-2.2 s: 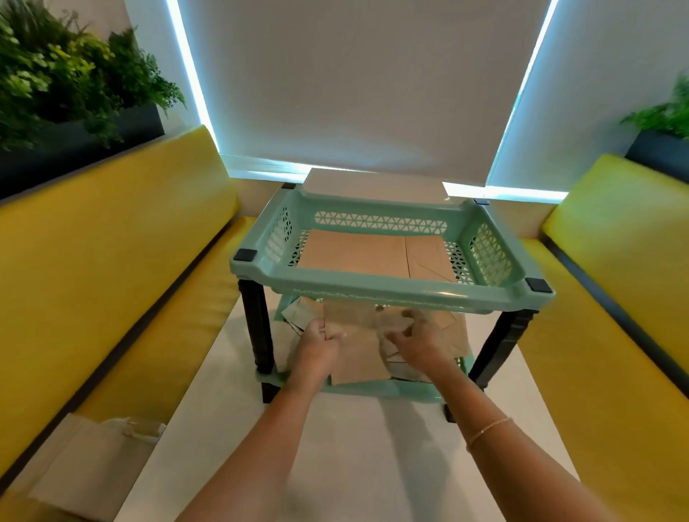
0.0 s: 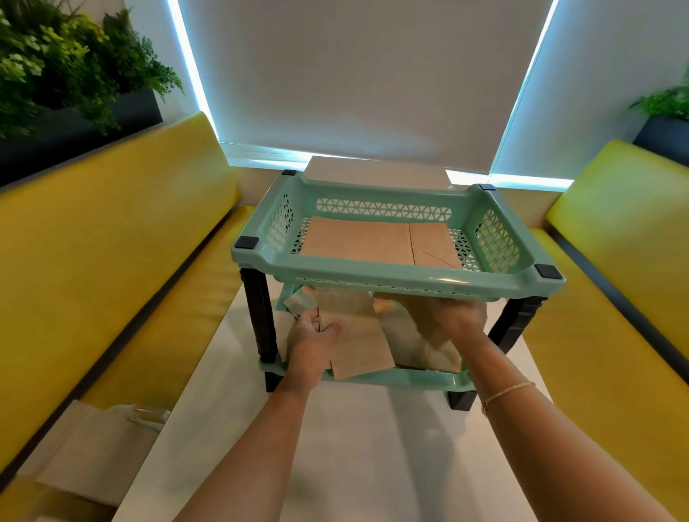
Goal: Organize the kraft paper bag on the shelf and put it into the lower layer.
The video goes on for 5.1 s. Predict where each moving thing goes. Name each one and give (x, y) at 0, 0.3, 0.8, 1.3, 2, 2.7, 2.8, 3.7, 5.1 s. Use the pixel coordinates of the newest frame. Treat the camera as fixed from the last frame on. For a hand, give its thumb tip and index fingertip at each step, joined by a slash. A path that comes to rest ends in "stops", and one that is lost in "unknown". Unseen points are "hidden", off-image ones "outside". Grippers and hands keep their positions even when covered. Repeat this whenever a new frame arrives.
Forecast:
small kraft paper bag: (425, 317) (404, 321) (382, 326) hidden hidden hidden hidden hidden hidden
small kraft paper bag: hidden hidden hidden (415, 336) (431, 330) (385, 328) (381, 331) (378, 338) hidden
right hand: (436, 304)/(442, 300) (434, 303)/(429, 303) (416, 311)/(412, 303) (418, 339)/(424, 317) (448, 273)/(434, 286) (408, 323)/(401, 323) (400, 323)/(399, 324) (390, 331)/(397, 331) (416, 348)/(417, 339)

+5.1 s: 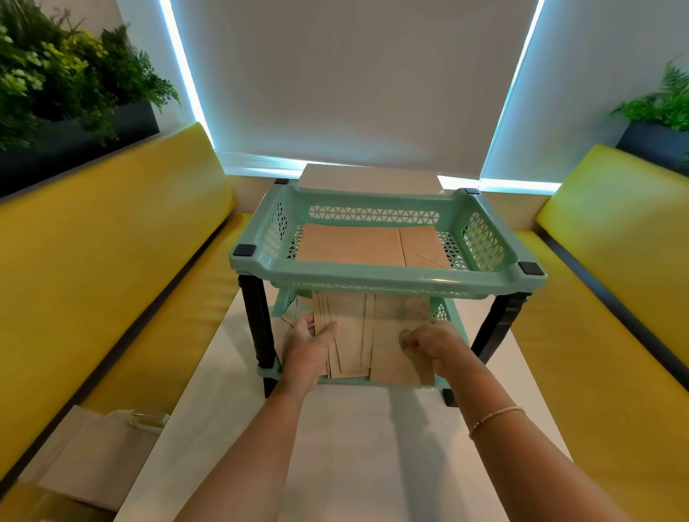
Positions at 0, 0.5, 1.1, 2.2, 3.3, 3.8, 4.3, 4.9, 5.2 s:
stack of small kraft paper bags: (350, 336) (355, 338) (347, 338) (347, 340) (404, 343) stops
small kraft paper bag: (402, 339) (366, 338) hidden hidden hidden hidden hidden hidden hidden
small kraft paper bag: hidden hidden (392, 331) (355, 340) hidden hidden hidden hidden hidden
small kraft paper bag: hidden hidden hidden hidden (345, 321) (351, 321) (389, 341) hidden hidden
small kraft paper bag: hidden hidden hidden hidden hidden hidden (315, 321) (332, 325) (345, 329)
left hand: (336, 323)/(325, 318) (335, 321)/(322, 313) (335, 319)/(329, 319) (342, 318)/(317, 311) (351, 326)/(340, 324) (325, 279)/(322, 277) (370, 316)/(367, 316) (350, 347)/(343, 325) (346, 304)/(342, 311)
right hand: (408, 344)/(409, 335) (387, 325)/(383, 320) (386, 350)/(410, 324) (352, 341)/(374, 325) (427, 334)/(445, 318) (427, 336)/(441, 318) (426, 327)/(423, 317) (423, 332)/(429, 318) (424, 331)/(432, 317)

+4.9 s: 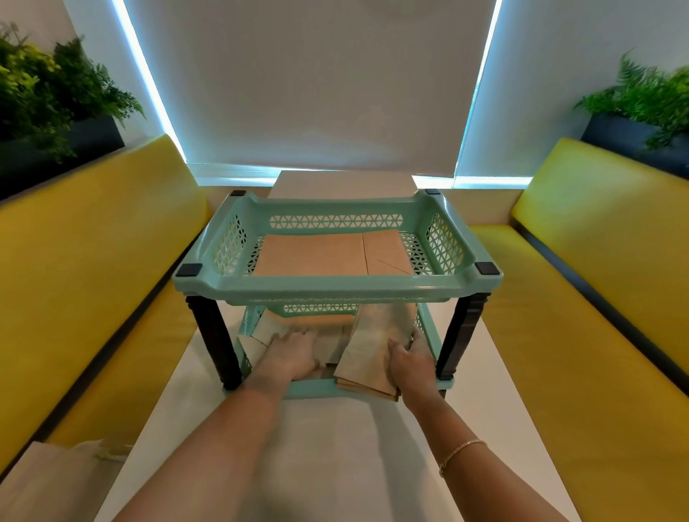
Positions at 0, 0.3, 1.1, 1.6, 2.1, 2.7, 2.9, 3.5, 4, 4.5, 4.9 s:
small kraft paper bag: (301, 336) (315, 339) (358, 348) hidden hidden hidden hidden hidden hidden hidden hidden
small kraft paper bag: hidden hidden (277, 356) (308, 349) (316, 337) (361, 348) (369, 350) hidden hidden hidden hidden
small kraft paper bag: hidden hidden hidden hidden hidden (287, 352) (287, 352) (314, 350) (317, 336) (369, 349) hidden
small kraft paper bag: hidden hidden hidden hidden hidden hidden hidden hidden hidden (292, 341) (317, 342)
left hand: (322, 358)/(315, 334) (315, 314)/(313, 321) (330, 321)/(331, 322) (327, 367)/(302, 353) (302, 304)/(294, 302) (340, 330)/(335, 334) (357, 332)/(348, 330) (308, 352)/(300, 326) (313, 317)/(304, 317) (350, 336)/(344, 337) (317, 368)/(310, 341)
right hand: (394, 337)/(401, 322) (395, 335)/(403, 320) (393, 335)/(396, 322) (383, 340)/(393, 327) (385, 339)/(396, 326) (389, 332)/(393, 323) (379, 336)/(394, 326) (380, 338)/(397, 325) (382, 339)/(394, 327) (374, 342)/(394, 327) (374, 341)/(396, 326)

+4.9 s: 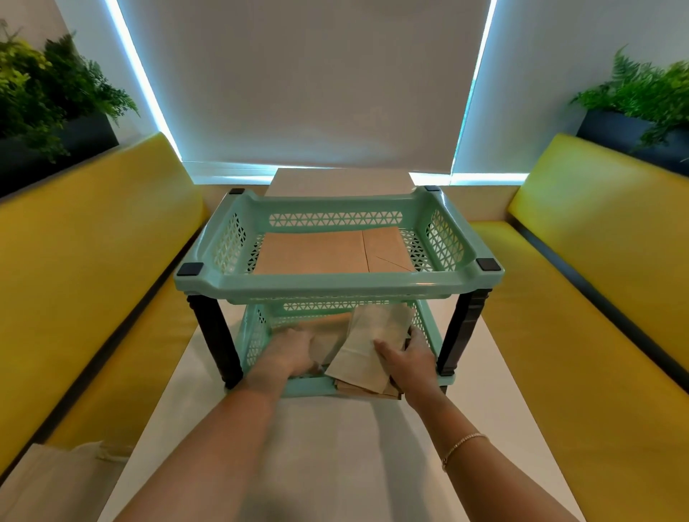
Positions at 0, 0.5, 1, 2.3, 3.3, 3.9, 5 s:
stack of small kraft paper bags: (369, 350) (370, 348) (374, 360) (370, 348) (359, 332) (344, 326) (344, 328)
small kraft paper bag: (318, 340) (319, 337) (373, 325) hidden hidden hidden hidden
small kraft paper bag: hidden hidden (291, 352) (315, 330) hidden hidden hidden
left hand: (318, 366)/(310, 339) (303, 330)/(292, 320) (371, 328)/(357, 336) (301, 318)/(290, 315) (355, 318)/(351, 322) (309, 332)/(301, 317) (329, 314)/(319, 305)
right hand: (374, 338)/(396, 323) (375, 338)/(398, 324) (385, 332)/(397, 323) (375, 339)/(398, 324) (379, 314)/(392, 313) (392, 329)/(383, 310) (382, 332)/(371, 299)

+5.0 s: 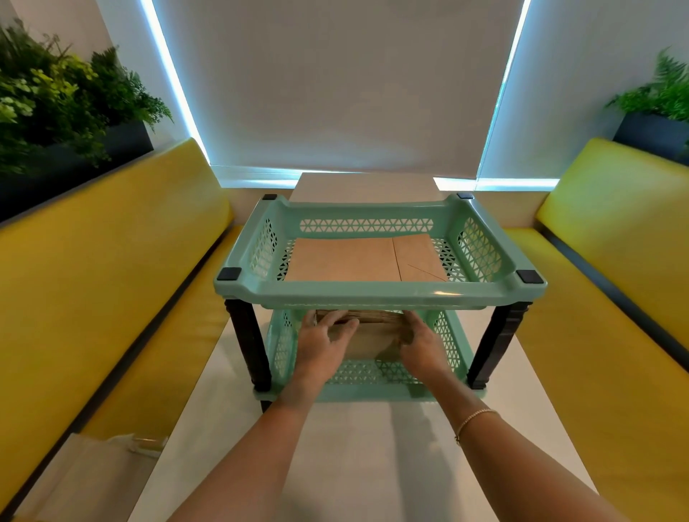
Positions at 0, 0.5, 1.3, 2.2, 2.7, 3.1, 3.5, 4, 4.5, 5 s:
stack of small kraft paper bags: (369, 335) (371, 333) (366, 340) (391, 346) stops
left hand: (357, 321)/(346, 311) (337, 307)/(334, 312) (327, 348)/(317, 329) (381, 363)/(376, 364) (372, 360)/(362, 356) (370, 356)/(364, 352) unknown
right hand: (410, 341)/(399, 307) (413, 338)/(404, 306) (399, 348)/(401, 335) (410, 360)/(412, 357) (417, 354)/(417, 356) (415, 357)/(416, 358) unknown

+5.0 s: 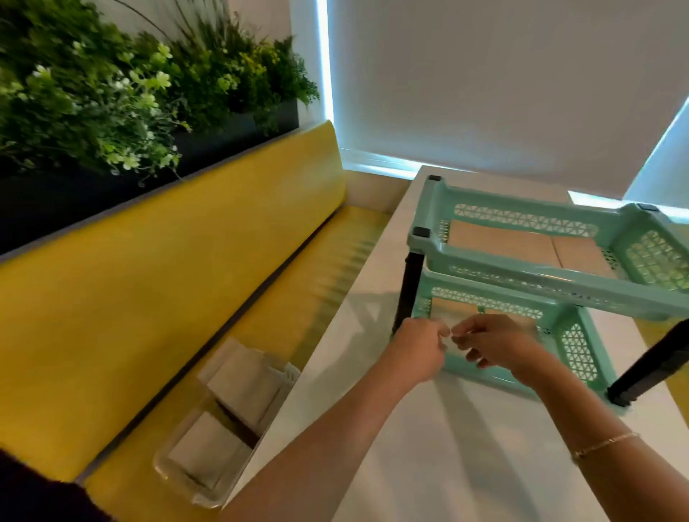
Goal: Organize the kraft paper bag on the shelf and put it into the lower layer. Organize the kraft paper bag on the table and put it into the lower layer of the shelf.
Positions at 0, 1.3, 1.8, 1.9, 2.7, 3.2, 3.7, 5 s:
stack of folded kraft paper bags: (207, 449) (218, 460) (191, 360) (214, 343) (484, 434) (484, 435) (483, 435) (496, 443)
left hand: (437, 337)/(444, 330) (201, 450)/(195, 438) (163, 355)/(153, 339) (183, 339)/(175, 323) (453, 421)/(431, 406) (453, 425)/(422, 392) (474, 422)/(417, 368) outside/(518, 504)
right hand: (457, 339)/(453, 338) (239, 390)/(229, 390) (223, 383)/(270, 334) (255, 360)/(283, 332) (515, 434)/(547, 421) (530, 432)/(546, 417) (531, 446)/(528, 429) outside

